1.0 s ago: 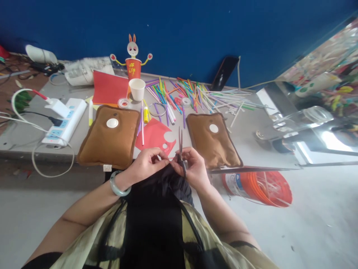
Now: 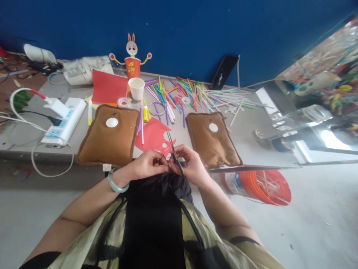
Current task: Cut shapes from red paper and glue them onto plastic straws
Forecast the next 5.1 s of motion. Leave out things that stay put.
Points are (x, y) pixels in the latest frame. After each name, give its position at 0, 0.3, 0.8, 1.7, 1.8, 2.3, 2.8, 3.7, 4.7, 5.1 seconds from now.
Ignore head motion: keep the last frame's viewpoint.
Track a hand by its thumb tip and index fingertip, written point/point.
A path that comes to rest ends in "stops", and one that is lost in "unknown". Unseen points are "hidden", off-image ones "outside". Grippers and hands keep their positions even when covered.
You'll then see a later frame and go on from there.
dark-handled scissors: (175, 155) (185, 151) (179, 151) (175, 158) (172, 160) (168, 161) (168, 161) (185, 152) (174, 159) (172, 166)
small red paper piece: (168, 161) (169, 157) (169, 155) (167, 154) (167, 152) (165, 150) (166, 151) (170, 158) (167, 157) (165, 157)
left hand: (169, 168)/(167, 170) (170, 157)/(166, 161) (169, 159)/(166, 159) (166, 151)/(163, 155) (166, 149)/(162, 154) (166, 147)/(162, 151) (166, 148)/(163, 152) (170, 159)/(165, 160) (165, 155)/(162, 158) (164, 156)/(163, 158)
right hand: (168, 165)/(173, 154) (172, 160)/(180, 152) (168, 163)/(175, 152) (167, 170)/(172, 157) (165, 174)/(169, 161) (159, 176)/(165, 165) (160, 175)/(167, 166) (171, 160)/(180, 153) (167, 170)/(171, 160) (167, 180)/(172, 169)

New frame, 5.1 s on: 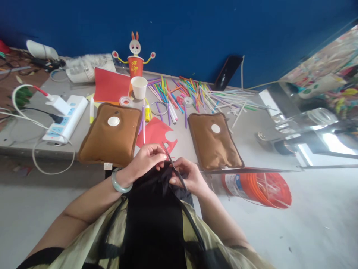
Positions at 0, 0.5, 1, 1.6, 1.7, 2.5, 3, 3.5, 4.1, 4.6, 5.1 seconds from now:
dark-handled scissors: (173, 167) (174, 167) (174, 165) (185, 151) (185, 151) (176, 159) (173, 168) (173, 168) (176, 164) (200, 150) (211, 159)
small red paper piece: (167, 157) (167, 157) (168, 157) (170, 157) (169, 156) (169, 156) (166, 156) (166, 156) (166, 154) (176, 137) hidden
left hand: (166, 156)/(165, 158) (165, 155)/(166, 158) (166, 154)/(165, 157) (169, 154)/(167, 158) (168, 151)/(167, 158) (166, 154)/(164, 155) (164, 155)/(163, 155) (164, 155)/(164, 156) (165, 153)/(163, 155) (172, 139)/(172, 141) (185, 142)/(184, 143)
right hand: (168, 181)/(173, 169) (169, 182)/(174, 171) (170, 176)/(175, 170) (171, 159)/(180, 152) (172, 158)/(180, 152) (168, 171)/(173, 161) (167, 181)/(170, 168) (167, 181)/(170, 169) (170, 177)/(174, 167) (187, 154)/(195, 147) (198, 160)/(206, 156)

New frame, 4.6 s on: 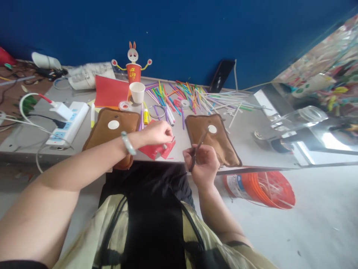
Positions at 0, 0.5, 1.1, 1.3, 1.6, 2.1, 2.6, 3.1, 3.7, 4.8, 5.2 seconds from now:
dark-handled scissors: (196, 149) (207, 158) (206, 153) (200, 156) (184, 165) (185, 167) (191, 165) (227, 132) (181, 87) (177, 96) (180, 94)
small red paper scrap: hidden hidden (187, 157) (187, 157) (186, 157) (186, 157) (188, 160) hidden hidden hidden (169, 101)
left hand: (170, 140)/(170, 142) (183, 143)/(182, 144) (186, 142)/(183, 141) (186, 141)/(184, 141) (185, 140)/(182, 141) (184, 139)/(184, 141) (186, 139)/(184, 141) (184, 135)/(182, 138) (159, 107)/(157, 111) (162, 128)/(161, 125) (169, 103)/(165, 104)
right hand: (184, 154)/(192, 147) (195, 160)/(203, 155) (199, 157)/(206, 152) (194, 160)/(200, 155) (188, 166)/(186, 159) (192, 167)/(186, 159) (193, 166)/(190, 162) (204, 138)/(214, 133) (171, 93)/(178, 91) (168, 101)/(174, 99) (171, 97)/(175, 96)

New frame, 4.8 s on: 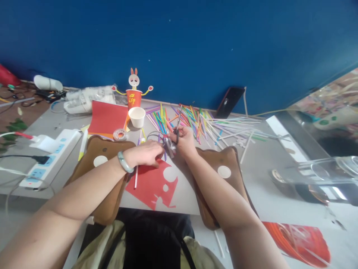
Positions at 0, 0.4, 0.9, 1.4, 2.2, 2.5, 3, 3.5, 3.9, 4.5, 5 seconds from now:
dark-handled scissors: (177, 128) (181, 127) (178, 128) (178, 128) (177, 129) (167, 137) (163, 139) stops
small red paper scrap: hidden (167, 134) (165, 135) (167, 134) (165, 132) (158, 124) stops
left hand: (159, 163)/(157, 159) (168, 139)/(164, 136) (164, 134)/(163, 135) (166, 135)/(164, 136) (164, 133)/(162, 135) (157, 123)/(156, 126) stops
right hand: (167, 133)/(174, 130) (170, 132)/(175, 128) (167, 135)/(172, 129) (167, 134)/(172, 129) (166, 134)/(172, 129) (158, 142)/(164, 138) (154, 148)/(161, 142) stops

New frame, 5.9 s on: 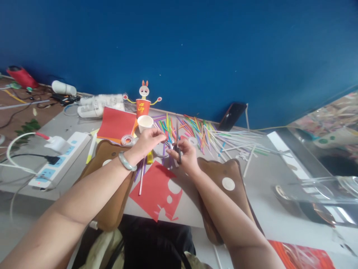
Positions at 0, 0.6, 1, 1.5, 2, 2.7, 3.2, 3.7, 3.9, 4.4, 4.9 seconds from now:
dark-handled scissors: (177, 144) (184, 143) (184, 142) (172, 148) (171, 148) (171, 148) (189, 142) (186, 142) (187, 140) (187, 140) (172, 149)
small red paper scrap: (167, 137) (171, 148) (172, 148) (169, 135) (169, 135) (169, 135) (172, 147) (171, 145) (173, 144) (173, 144) (166, 135)
left hand: (166, 137)/(166, 140) (168, 149)/(168, 150) (170, 148)/(168, 150) (169, 135)/(166, 137) (169, 135)/(166, 139) (170, 135)/(167, 140) (172, 149)/(169, 151) (171, 145)/(169, 147) (172, 146)/(170, 147) (173, 145)/(169, 147) (166, 135)/(165, 137)
right hand: (166, 150)/(175, 147) (171, 148)/(179, 140) (173, 145)/(179, 140) (164, 153)/(168, 151) (162, 154)/(168, 151) (162, 154)/(168, 151) (174, 146)/(181, 139) (173, 146)/(180, 141) (175, 144)/(182, 139) (175, 144)/(182, 140) (163, 159)/(170, 153)

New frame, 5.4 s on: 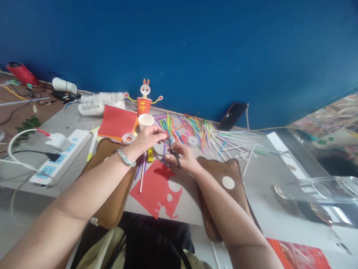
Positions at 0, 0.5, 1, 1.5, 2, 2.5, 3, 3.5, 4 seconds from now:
dark-handled scissors: (172, 149) (172, 149) (172, 148) (172, 149) (172, 148) (193, 137) (187, 141) (182, 142) (181, 143)
small red paper scrap: (167, 135) (168, 136) (168, 136) (168, 136) (167, 135) (165, 136) (171, 145) stops
left hand: (167, 136)/(166, 137) (167, 136)/(165, 138) (167, 136)/(166, 138) (168, 136)/(166, 138) (168, 135)/(165, 137) (166, 135)/(165, 137) (170, 149)/(167, 150) (168, 151)/(166, 152) (169, 144)/(168, 146)
right hand: (163, 158)/(170, 152) (163, 157)/(171, 152) (163, 157)/(171, 152) (163, 157)/(172, 152) (164, 156)/(172, 152) (181, 138)/(187, 141) (172, 145)/(181, 138) (170, 148)/(177, 141) (170, 148)/(177, 140)

